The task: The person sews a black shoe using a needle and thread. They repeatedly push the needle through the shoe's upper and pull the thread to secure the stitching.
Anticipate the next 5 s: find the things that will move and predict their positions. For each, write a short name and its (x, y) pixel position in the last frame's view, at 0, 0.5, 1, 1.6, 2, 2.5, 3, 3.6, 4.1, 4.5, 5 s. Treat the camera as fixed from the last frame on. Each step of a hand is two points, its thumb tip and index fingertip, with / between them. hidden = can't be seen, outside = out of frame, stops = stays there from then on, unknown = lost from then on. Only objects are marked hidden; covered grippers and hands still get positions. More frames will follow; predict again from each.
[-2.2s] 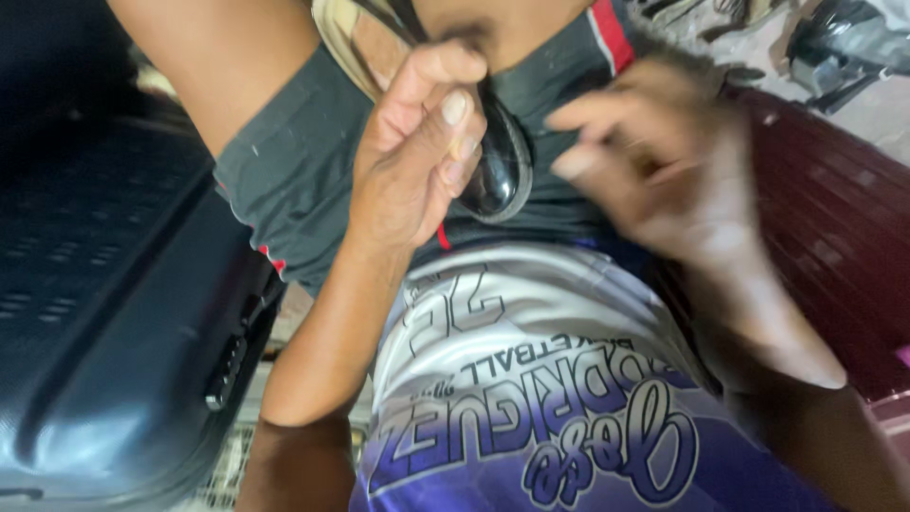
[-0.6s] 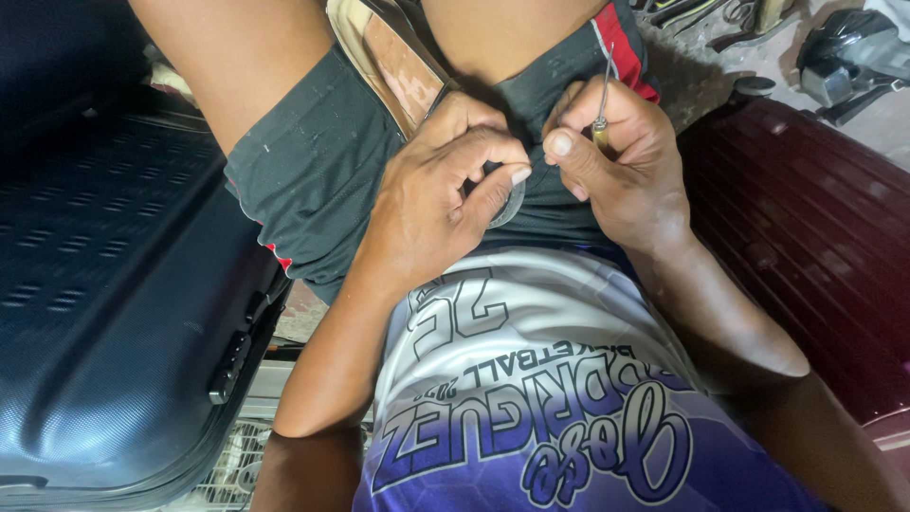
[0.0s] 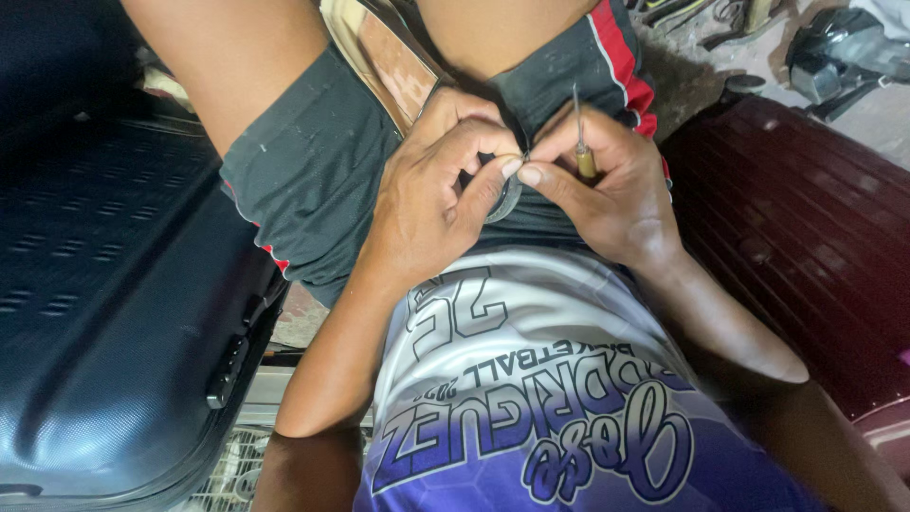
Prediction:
black strap shoe: (424, 97) (424, 97) (424, 97) (424, 97) (424, 97) (424, 97) (435, 110) (436, 111) (434, 103) (437, 107) (429, 107)
wooden-handled sewing awl: (583, 148) (575, 183) (642, 177) (611, 178) (593, 178) (572, 179) (604, 157) (608, 154) (594, 152) (589, 159) (587, 156)
thin black thread: (523, 156) hidden hidden (567, 225) (568, 211) (573, 166) (578, 122) (584, 126) (558, 116) (361, 153) (279, 147)
left hand: (511, 165)/(509, 149) (500, 156)/(496, 134) (548, 229)/(555, 119) (559, 235)/(538, 74) (559, 213)/(532, 52) (442, 140)/(470, 127) (459, 145)/(456, 111) (456, 135)/(442, 115) (426, 130)/(434, 137) (309, 139)/(251, 202) (218, 155)/(206, 165)
right hand: (524, 173)/(542, 167) (538, 204)/(545, 183) (580, 190)/(594, 200) (781, 52)/(781, 54) (599, 192)/(582, 173) (504, 218)/(556, 115) (533, 191)/(552, 115) (536, 189)/(554, 114) (521, 187)/(544, 116) stops

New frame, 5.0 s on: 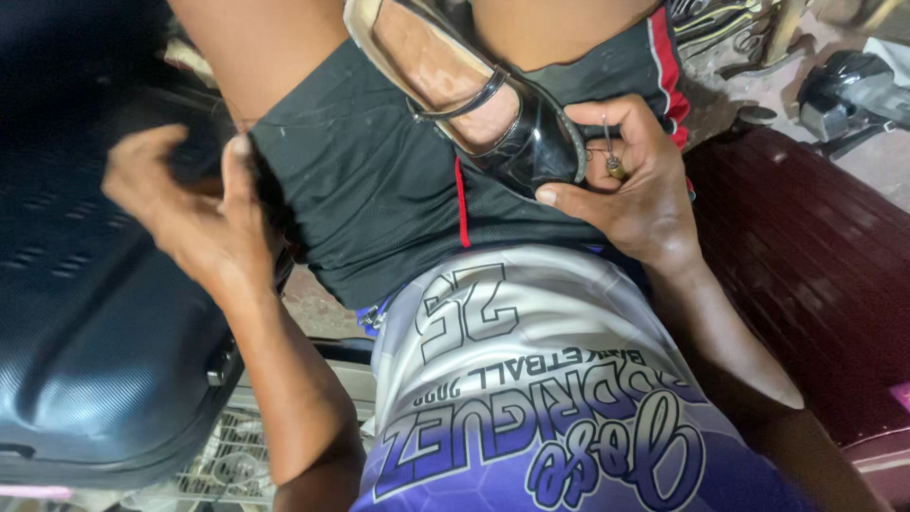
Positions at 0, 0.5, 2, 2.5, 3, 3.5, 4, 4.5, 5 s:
black strap shoe: (469, 97) (483, 87) (516, 99) (515, 92) (519, 91) (513, 89) (481, 114) (468, 130) (463, 127)
wooden-handled sewing awl: (613, 161) (617, 166) (605, 177) (620, 192) (661, 192) (669, 124) (702, 122) (581, 228) (575, 220)
thin black thread: (306, 128) (346, 90) stops
left hand: (246, 130)/(234, 138) (496, 133)/(498, 108) (518, 145)/(486, 157) (496, 154)/(499, 142) (515, 153)/(472, 138) (513, 152)/(471, 139) (534, 227)/(530, 205) (517, 244)/(510, 221) (518, 239)/(517, 210)
right hand: (542, 190)/(574, 123) (543, 195)/(574, 119) (531, 232)/(595, 124) (544, 233)/(599, 164) (605, 188)/(630, 204) (667, 118)/(657, 169) (711, 131)/(657, 149) (609, 239)/(579, 209) (609, 230)/(579, 208)

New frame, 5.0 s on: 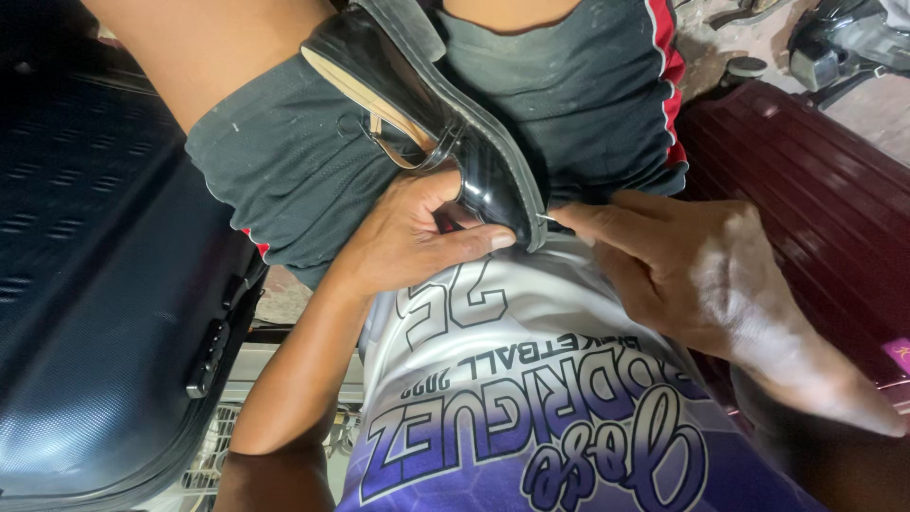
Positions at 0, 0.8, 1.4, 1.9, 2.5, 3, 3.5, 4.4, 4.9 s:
black strap shoe: (441, 125) (454, 112) (474, 112) (474, 112) (469, 114) (554, 114) (551, 89) (460, 105) (458, 119)
wooden-handled sewing awl: (566, 222) (554, 202) (595, 176) (607, 179) (597, 189) (660, 181) (658, 158) (561, 187) (550, 200)
thin black thread: (341, 128) (341, 128) (396, 206) (451, 188) hidden hidden hidden hidden hidden
left hand: (506, 242)/(504, 211) (531, 222)/(512, 170) (314, 226)/(313, 234) (460, 195)/(440, 181) (478, 143)/(488, 122) (562, 156)/(533, 159) (558, 144)/(541, 150) (480, 167)/(480, 176) (468, 178)/(465, 186)
right hand: (602, 232)/(569, 208) (533, 230)/(582, 219) (605, 177)/(601, 163) (616, 187)/(610, 175) (615, 197)/(615, 183) (679, 190)/(674, 187) (667, 173)/(676, 170) (578, 200)/(582, 184) (555, 206)/(608, 153)

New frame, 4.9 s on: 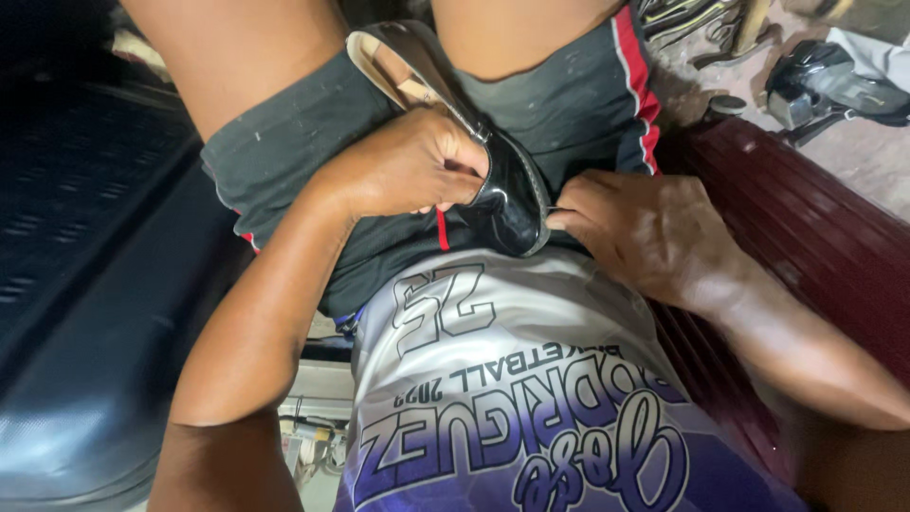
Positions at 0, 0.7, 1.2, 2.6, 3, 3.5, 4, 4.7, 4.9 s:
wooden-handled sewing awl: (555, 210) (644, 191) (693, 175) hidden (648, 214) hidden hidden (580, 194) (593, 188)
thin black thread: hidden hidden (504, 187) hidden hidden hidden (569, 235) (574, 180) (579, 174)
left hand: (474, 191)/(470, 198) (478, 178)/(480, 158) (468, 182)/(473, 172) (535, 209)/(567, 146) (553, 262)/(602, 138) (552, 269)/(575, 97) (553, 250)/(575, 85) (454, 184)/(447, 168) (442, 181)/(435, 177)
right hand: (559, 216)/(608, 168) (589, 196)/(663, 213) (638, 169)/(720, 204) (737, 215)/(698, 235) (576, 225)/(586, 227) (782, 86)/(764, 90) (587, 219)/(570, 198) (518, 232)/(535, 161) (531, 226)/(545, 155)

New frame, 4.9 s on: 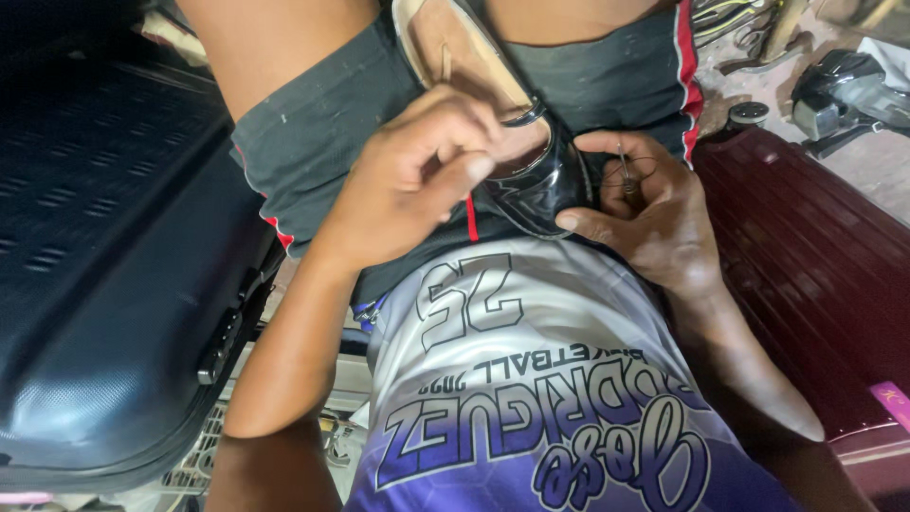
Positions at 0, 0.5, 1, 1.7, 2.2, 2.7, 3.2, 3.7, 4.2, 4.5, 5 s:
black strap shoe: (500, 114) (482, 118) (485, 127) (499, 118) (497, 103) (493, 107) (494, 104) (496, 105) (490, 97) (495, 89) (501, 87)
wooden-handled sewing awl: (627, 183) (598, 195) (609, 196) (601, 199) (602, 197) (603, 198) (603, 197) (636, 194) (650, 187) (715, 125) (655, 125)
thin black thread: (620, 164) (485, 184) (415, 157) (281, 105) (299, 88) (289, 92) (313, 89) (337, 87) stops
left hand: (477, 164)/(469, 160) (446, 190)/(390, 184) (245, 153)/(223, 149) (506, 163)/(510, 144) (502, 168)/(502, 150) (494, 153)/(502, 140) (503, 161)/(505, 151) (498, 155)/(459, 145) (483, 158)/(494, 143) (505, 149)/(507, 133) (517, 150)/(498, 138)
right hand: (560, 219)/(580, 147) (534, 221)/(561, 158) (551, 220)/(576, 152) (542, 223)/(568, 153) (543, 223)/(574, 153) (544, 225)/(575, 154) (547, 225)/(575, 155) (568, 251)/(598, 162) (602, 199)/(619, 209) (693, 150)/(674, 174) (633, 129)/(632, 180)

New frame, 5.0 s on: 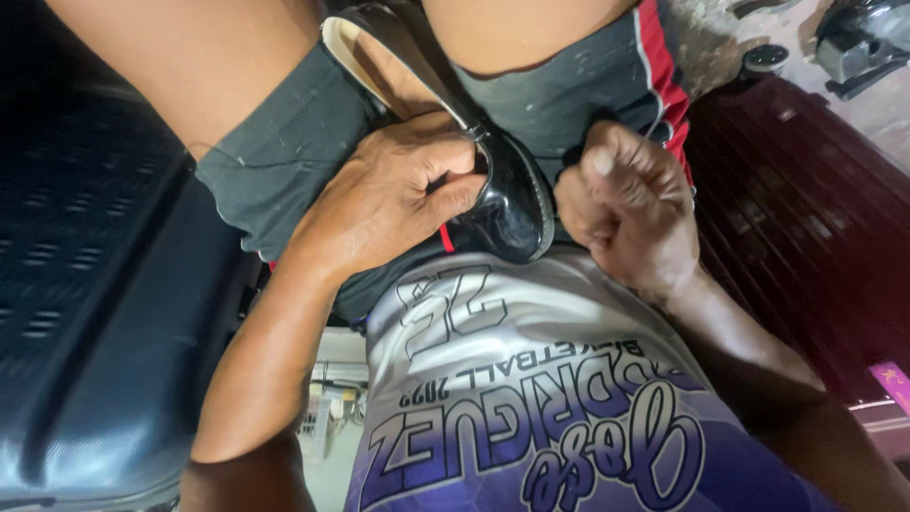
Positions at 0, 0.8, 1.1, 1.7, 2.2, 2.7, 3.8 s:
black strap shoe: (458, 125) (429, 159) (427, 160) (443, 151) (445, 140) (448, 149) (440, 142)
wooden-handled sewing awl: (628, 154) (561, 232) (540, 257) (543, 238) (532, 226) (554, 211) (556, 218)
thin black thread: (249, 171) (249, 171) (249, 171) (249, 171) (249, 171) (364, 242) hidden
left hand: (482, 191)/(461, 178) (487, 261)/(474, 250) (486, 264)/(474, 251) (501, 269)/(479, 205) (509, 255)/(484, 180) (295, 238)/(307, 254) (450, 189)/(460, 174)
right hand: (604, 163)/(609, 212) (601, 256)/(580, 242) (587, 271)/(542, 244) (594, 249)/(563, 234) (559, 218)/(555, 224) (573, 221)/(555, 212) (579, 230)/(561, 214)

